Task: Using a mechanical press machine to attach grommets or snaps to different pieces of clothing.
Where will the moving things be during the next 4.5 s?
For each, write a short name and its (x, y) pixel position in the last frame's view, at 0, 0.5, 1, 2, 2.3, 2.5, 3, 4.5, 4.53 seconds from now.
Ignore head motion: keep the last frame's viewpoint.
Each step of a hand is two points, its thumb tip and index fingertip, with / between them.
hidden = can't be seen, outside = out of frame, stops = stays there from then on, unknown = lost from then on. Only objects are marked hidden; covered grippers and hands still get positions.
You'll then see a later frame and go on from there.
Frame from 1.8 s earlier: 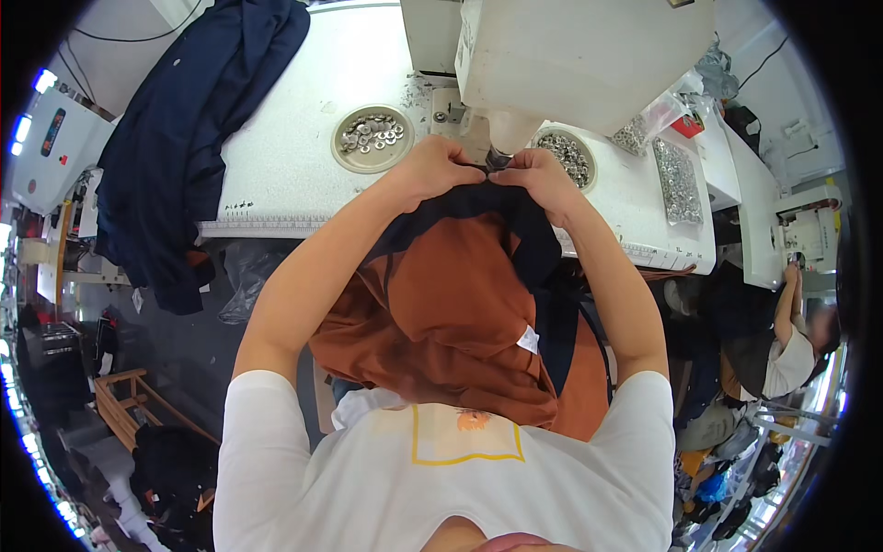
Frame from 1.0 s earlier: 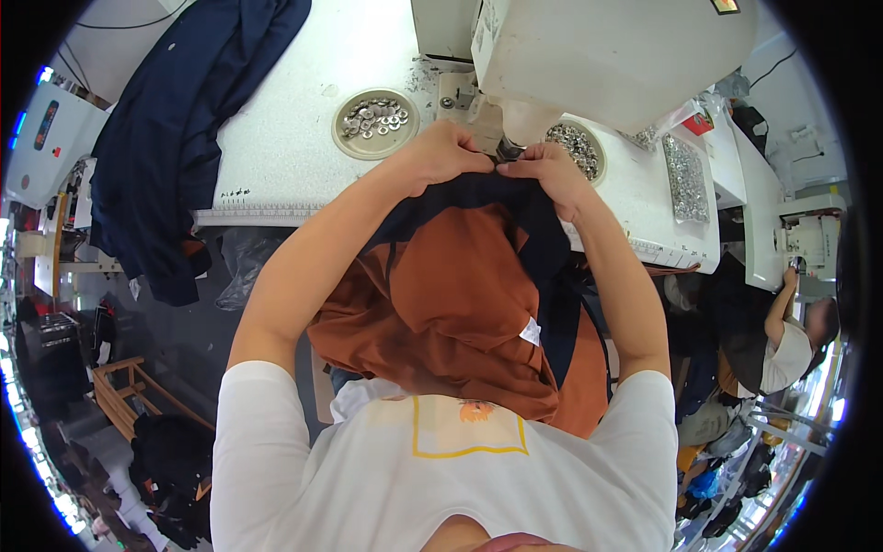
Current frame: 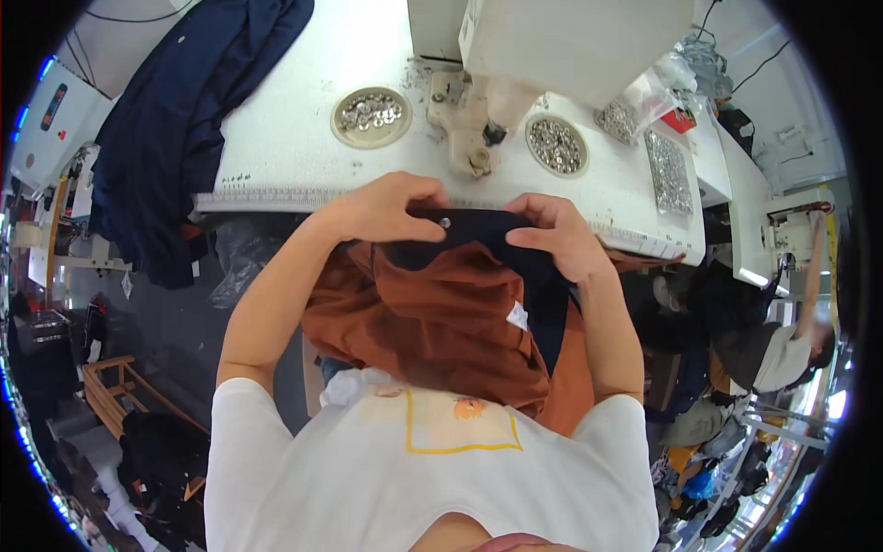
navy jacket with rust-orange lining: (439, 301) (449, 349) (443, 322) (443, 318) (443, 320) (442, 322) (437, 324) stops
left hand: (437, 235)/(439, 215) (451, 395)/(448, 373) (436, 306)/(433, 303) (442, 301)/(439, 300) (442, 303)/(438, 302) (443, 304)/(441, 302) (440, 306)/(437, 303) stops
right hand: (508, 240)/(499, 219) (499, 383)/(505, 372) (565, 151)/(561, 147) (506, 145)/(500, 144) (509, 146)/(499, 144) (510, 147)/(499, 145) (506, 153)/(498, 147) (503, 149)/(498, 143) (500, 148)/(496, 143)

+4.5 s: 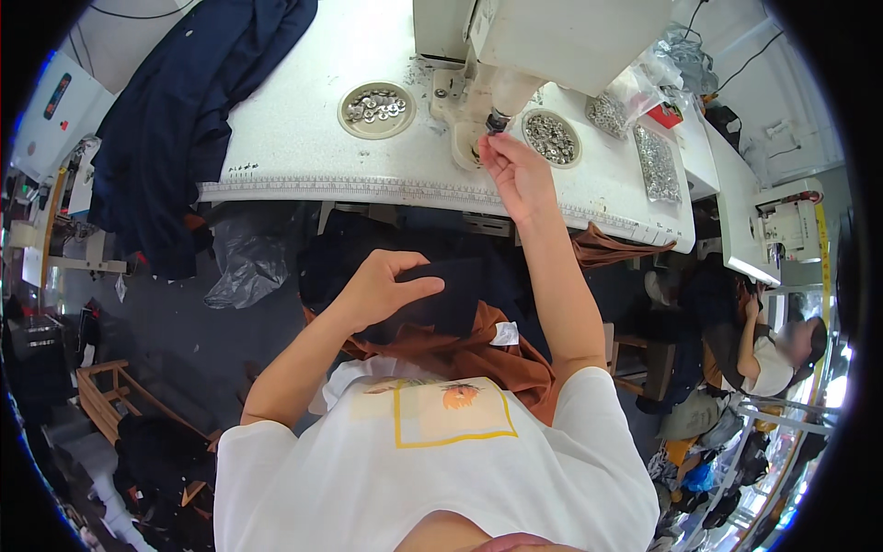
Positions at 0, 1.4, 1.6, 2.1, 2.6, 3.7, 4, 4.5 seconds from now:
navy jacket with rust-orange lining: (439, 306) (425, 309) (424, 309) (408, 298) (409, 296) (435, 302) stops
round silver snap cap: hidden hidden hidden hidden (388, 113) (485, 144) stops
left hand: (438, 286)/(435, 283) (440, 291)/(434, 286) (439, 289)/(433, 284) (425, 286)/(422, 282) (415, 286)/(415, 282) (436, 287)/(431, 283) (437, 285)/(432, 282) (440, 280)/(434, 277)
right hand: (496, 138)/(492, 133) (484, 136)/(500, 146) (483, 136)/(501, 147) (401, 118)/(403, 110) (393, 117)/(395, 115) (488, 147)/(500, 151) (488, 148)/(494, 146) (490, 152)/(482, 141)

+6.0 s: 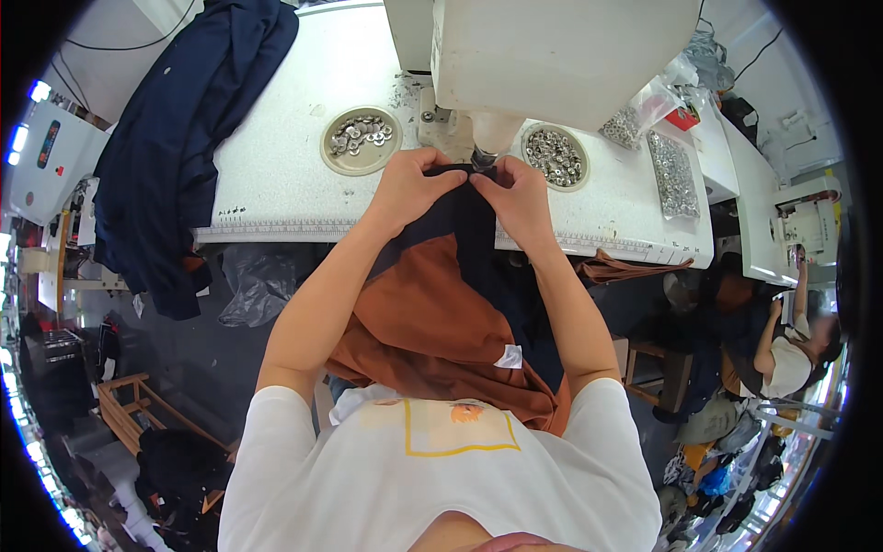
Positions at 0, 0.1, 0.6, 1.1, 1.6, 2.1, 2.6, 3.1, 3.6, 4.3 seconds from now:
navy jacket with rust-orange lining: (439, 306) (438, 304) (438, 303) (438, 302) (439, 310) (483, 396) (444, 378) (470, 375) (467, 366) (454, 381)
left hand: (460, 175)/(452, 175) (462, 175)/(453, 176) (469, 173)/(453, 178) (459, 175)/(452, 177) (457, 176)/(453, 176) (394, 345)/(404, 320) (323, 436)/(336, 416) (487, 309)/(488, 305) (380, 421)/(385, 412) (438, 283)/(445, 243)
right hand: (476, 178)/(491, 184) (477, 177)/(490, 185) (481, 174)/(487, 182) (484, 177)/(484, 183) (488, 180)/(486, 180) (714, 456)/(719, 429) (620, 436)/(623, 427) (477, 324)/(472, 306) (539, 308)/(548, 287) (530, 367)/(511, 315)

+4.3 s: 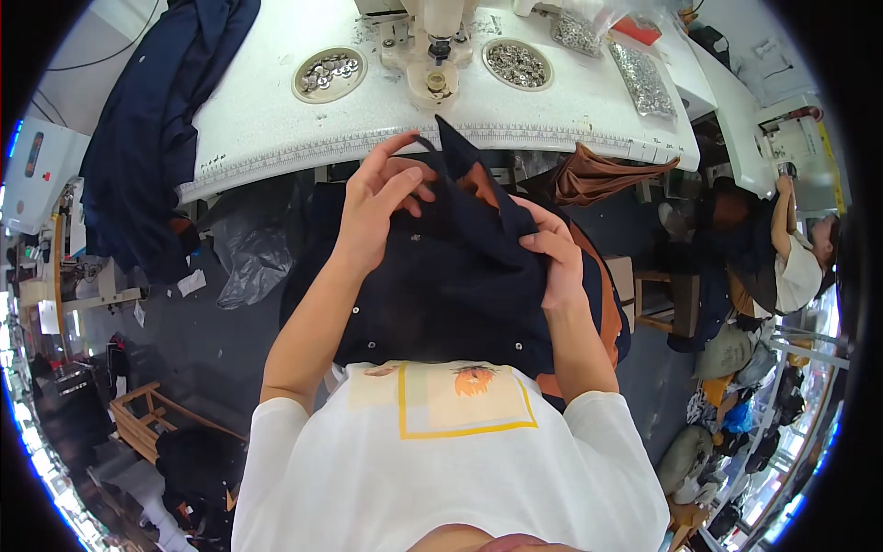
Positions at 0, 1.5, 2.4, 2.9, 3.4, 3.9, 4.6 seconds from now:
navy jacket with rust-orange lining: (448, 276) (439, 282) (440, 268) (449, 267) (438, 258) (435, 262) (416, 263)
small silver snap socket: hidden hidden hidden hidden (504, 60) (445, 79) (446, 76)
left hand: (414, 170)/(417, 139) (403, 211)/(421, 204) (430, 225)/(429, 222) (433, 216)/(433, 213) stops
right hand: (527, 248)/(495, 196) (485, 219)/(462, 207) (516, 237)/(513, 233) (525, 83)/(524, 79) (505, 67)/(501, 67) (455, 69)/(447, 73) (456, 81)/(449, 75)

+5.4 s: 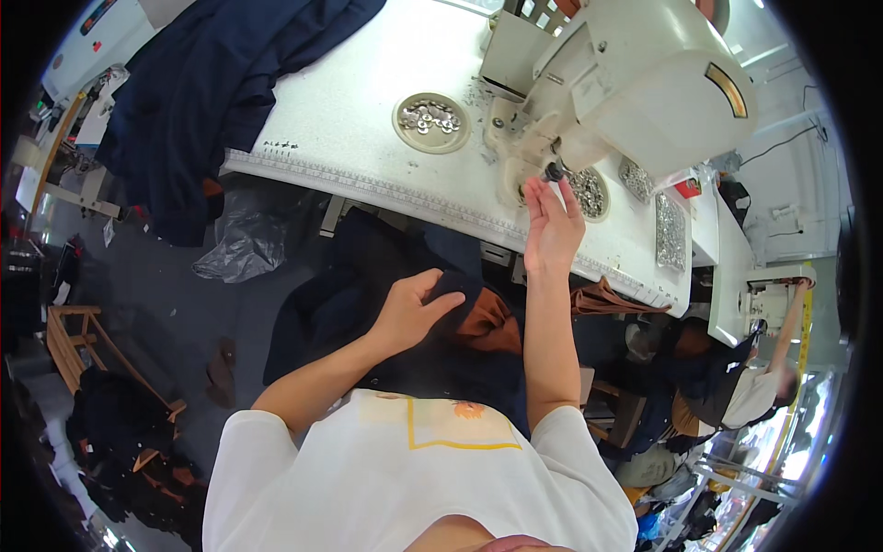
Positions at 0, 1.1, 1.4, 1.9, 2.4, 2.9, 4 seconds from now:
navy jacket with rust-orange lining: (411, 331) (412, 330) (428, 330) (443, 329) (448, 326) (450, 328) (474, 317)
round silver snap cap: hidden (442, 160) (537, 191) (524, 189) stops
left hand: (456, 299)/(452, 295) (443, 288)/(442, 282) (445, 285)/(440, 283) (444, 288)/(447, 281) (448, 282)/(450, 275) (451, 281)/(453, 275) (497, 228)/(499, 229)
right hand: (544, 191)/(550, 180) (447, 164)/(450, 162) (535, 203)/(537, 193) (523, 197)/(534, 190) (539, 191)/(545, 187) (528, 189)/(533, 183) (528, 237)/(516, 235)

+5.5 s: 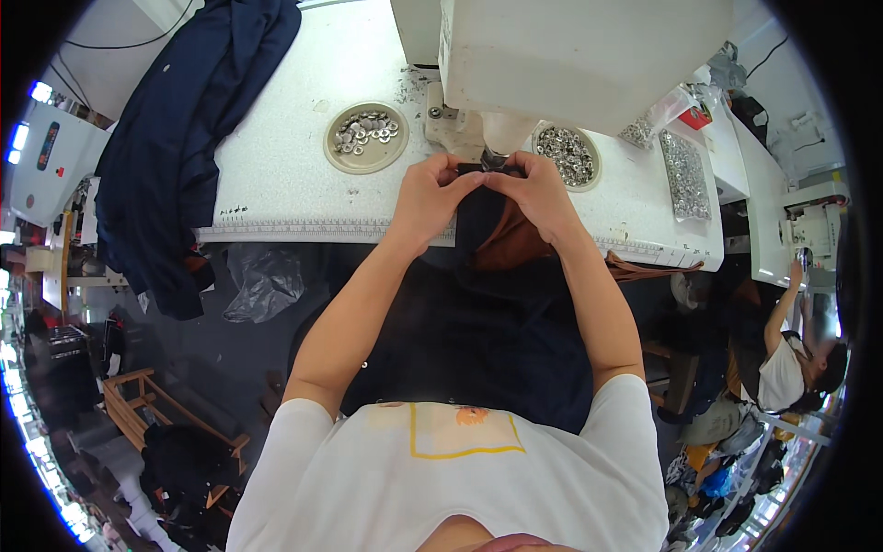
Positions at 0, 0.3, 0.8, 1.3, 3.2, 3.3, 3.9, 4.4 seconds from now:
navy jacket with rust-orange lining: (469, 320) (469, 320) (471, 318) (470, 316) (506, 367) (511, 361) (538, 361) (621, 390)
left hand: (474, 173)/(472, 172) (478, 170)/(471, 172) (479, 174)/(470, 176) (469, 175)/(470, 174) (433, 359)/(429, 321) (427, 340)/(416, 324) (352, 303)/(369, 266) (424, 342)/(425, 336)
right hand: (485, 177)/(491, 176) (491, 172)/(487, 169) (488, 176)/(490, 175) (499, 177)/(496, 172) (651, 332)/(669, 298) (649, 334)/(667, 305) (733, 407)/(745, 378) unknown

